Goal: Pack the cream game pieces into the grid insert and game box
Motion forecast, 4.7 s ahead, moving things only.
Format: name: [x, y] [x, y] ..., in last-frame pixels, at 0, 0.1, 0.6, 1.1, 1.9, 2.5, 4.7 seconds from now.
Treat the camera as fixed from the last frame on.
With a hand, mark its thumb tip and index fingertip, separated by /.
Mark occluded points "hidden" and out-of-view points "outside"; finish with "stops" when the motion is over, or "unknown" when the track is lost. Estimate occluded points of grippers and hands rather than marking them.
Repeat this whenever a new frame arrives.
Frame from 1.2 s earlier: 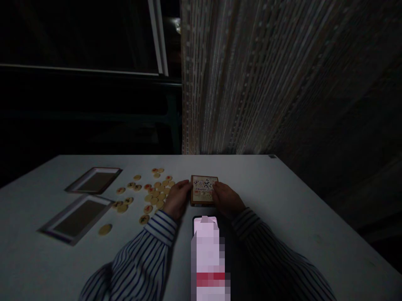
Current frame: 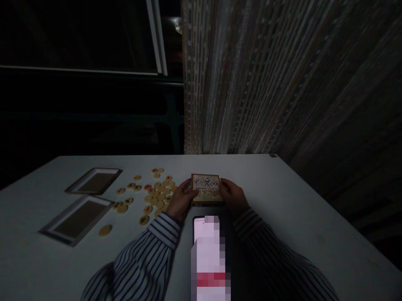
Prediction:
closed printed game box: [207, 190] [207, 189] [209, 189] [210, 188] [212, 186] [218, 181] [254, 174]
left hand: [199, 191]/[192, 179] [200, 190]/[192, 178] [201, 190]/[198, 182] [202, 192]/[204, 190] [200, 185]/[204, 187] [207, 179]/[210, 182] [246, 174]/[244, 176]
right hand: [220, 186]/[218, 179] [221, 183]/[220, 178] [221, 183]/[218, 181] [223, 183]/[220, 180] [226, 179]/[221, 177] [232, 177]/[229, 175] [263, 172]/[262, 171]

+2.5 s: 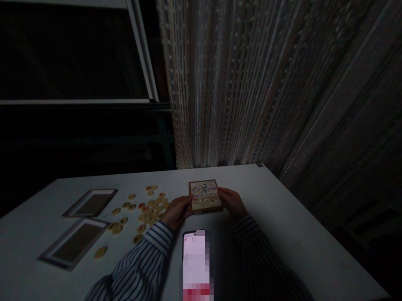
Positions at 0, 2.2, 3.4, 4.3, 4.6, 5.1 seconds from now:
closed printed game box: [205, 196] [241, 186] [239, 185] stops
left hand: [194, 196]/[198, 197] [233, 186]/[232, 188] [243, 195]/[236, 184] [240, 191]/[235, 179] stops
right hand: [217, 192]/[215, 189] [249, 183]/[248, 182] [249, 182]/[246, 181] [248, 184]/[245, 178] [242, 184]/[239, 177] [242, 185]/[239, 177]

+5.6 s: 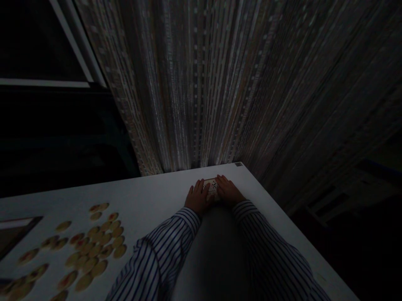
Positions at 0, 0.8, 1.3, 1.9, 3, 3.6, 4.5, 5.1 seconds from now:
left hand: [212, 196]/[209, 184] [213, 196]/[206, 184] [206, 207]/[206, 195] stops
right hand: [218, 188]/[215, 179] [224, 195]/[223, 185] [224, 194]/[223, 181] [224, 199]/[224, 186] [224, 200]/[224, 187] [225, 200]/[224, 185] [226, 202]/[224, 188] [210, 212]/[206, 199]

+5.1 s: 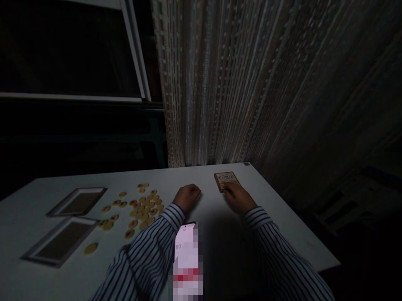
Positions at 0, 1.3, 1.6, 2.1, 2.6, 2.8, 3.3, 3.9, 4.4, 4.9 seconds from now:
empty white box tray with brown bottom: [62, 241] [62, 241] [62, 241] [62, 241] [62, 241] [62, 241] [62, 241] [62, 241] [74, 239] [69, 240]
left hand: [199, 190]/[200, 192] [164, 212]/[166, 208] [153, 220]/[156, 215] [118, 233]/[115, 226] [90, 246]/[87, 239] [73, 251]/[69, 247] [47, 263]/[35, 263] [41, 265]/[32, 264] [44, 261]/[36, 259] [34, 265]/[23, 263]
right hand: [226, 192]/[223, 184] [195, 203]/[191, 198] [187, 203]/[183, 200] [168, 210]/[164, 206] [149, 218]/[146, 209] [143, 219]/[141, 212] [116, 220]/[117, 219] [94, 216]/[101, 218] [89, 218]/[100, 220] [86, 221]/[94, 225]

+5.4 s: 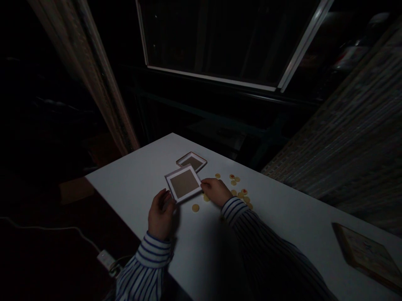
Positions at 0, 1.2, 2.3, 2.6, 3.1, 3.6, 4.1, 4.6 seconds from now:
empty white box tray with brown bottom: [184, 183] [217, 186] [257, 201] [265, 205] [275, 211] [285, 219] [291, 222] [293, 222]
left hand: [175, 198]/[167, 191] [205, 202]/[199, 191] [242, 214]/[236, 200] [248, 218]/[243, 204] [256, 224]/[252, 210] [264, 234]/[265, 219] [270, 237]/[272, 223] [271, 234]/[275, 222]
right hand: [202, 184]/[199, 188] [238, 204]/[234, 194] [283, 228]/[278, 216] [291, 235]/[286, 221] [303, 244]/[297, 229] [315, 254]/[308, 239] [321, 256]/[312, 243] [320, 256]/[313, 243]

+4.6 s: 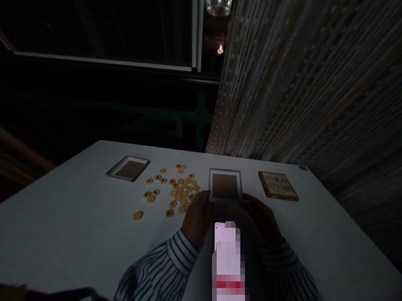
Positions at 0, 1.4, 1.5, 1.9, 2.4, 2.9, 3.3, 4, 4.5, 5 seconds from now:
empty white box tray with brown bottom: [225, 186] [226, 191] [226, 191] [226, 192] stops
left hand: [209, 204]/[211, 192] [214, 208]/[217, 197] [215, 208]/[217, 198] [216, 209]/[219, 198] [215, 211]/[217, 199] [216, 211]/[218, 199] [216, 211]/[217, 199] [215, 212]/[217, 199] [209, 205]/[212, 195] [195, 194]/[195, 187]

